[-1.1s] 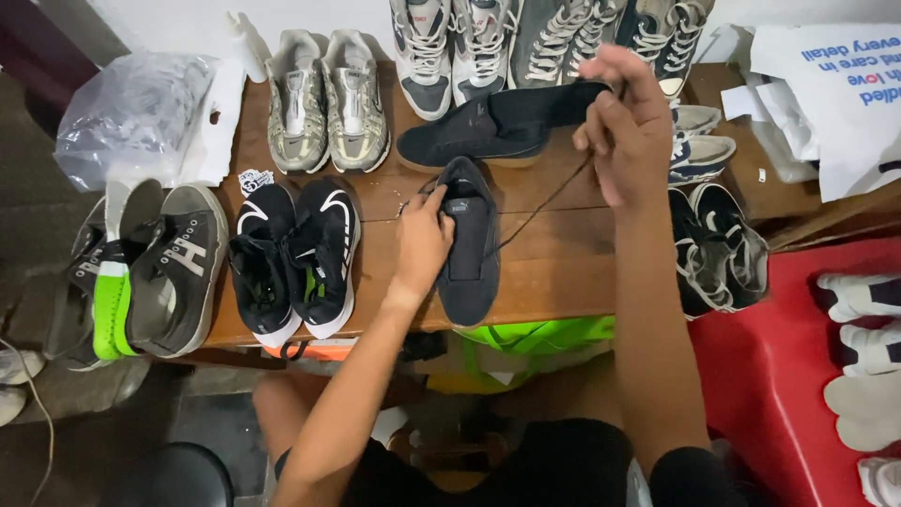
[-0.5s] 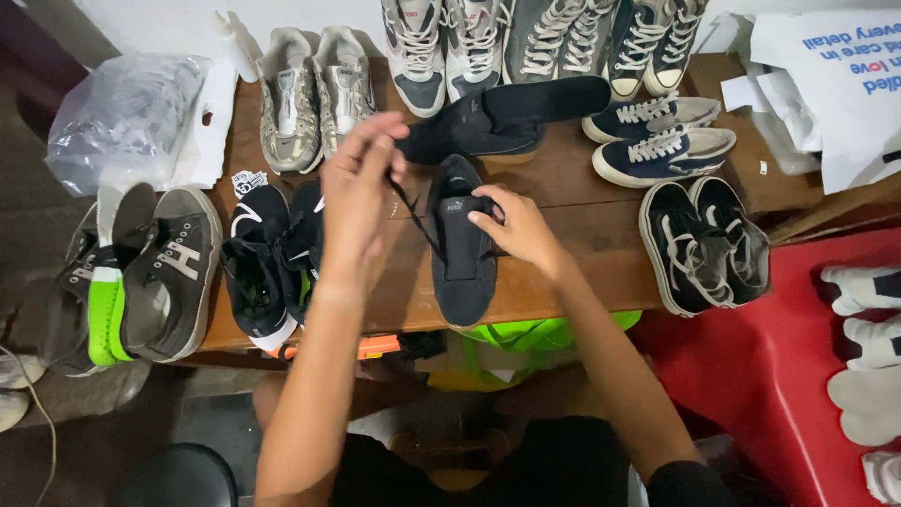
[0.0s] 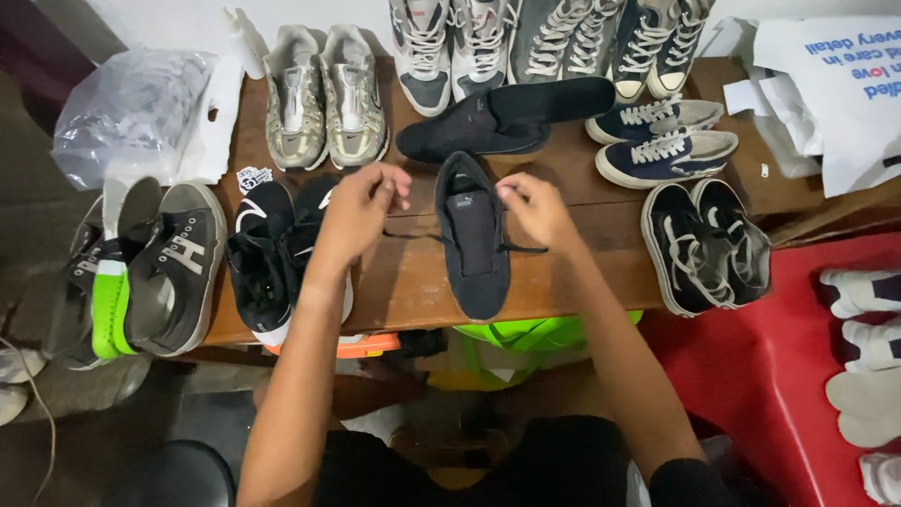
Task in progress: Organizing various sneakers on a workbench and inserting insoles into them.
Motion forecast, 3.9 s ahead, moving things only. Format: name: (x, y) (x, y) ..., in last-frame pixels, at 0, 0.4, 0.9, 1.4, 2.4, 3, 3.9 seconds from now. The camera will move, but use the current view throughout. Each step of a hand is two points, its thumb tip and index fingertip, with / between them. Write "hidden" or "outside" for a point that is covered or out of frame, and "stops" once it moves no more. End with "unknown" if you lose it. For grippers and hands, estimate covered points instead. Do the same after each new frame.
black Puma sneaker: (473, 239) (473, 239) (472, 240) (472, 234) (481, 225) (485, 225) (475, 233)
black shoelace: (448, 242) (443, 246) (443, 248) (443, 253) (407, 236) (400, 242) (450, 210)
left hand: (389, 183)/(409, 183) (413, 248)/(402, 227) (451, 256)/(453, 258) (440, 289)/(442, 279) (447, 234)/(452, 215) (473, 249)/(467, 251) (444, 208)/(459, 222)
right hand: (501, 189)/(496, 182) (542, 201)/(532, 184) (448, 220)/(439, 216) (453, 212)/(443, 204) (474, 264)/(474, 250) (471, 226)/(475, 240) (466, 181)/(474, 197)

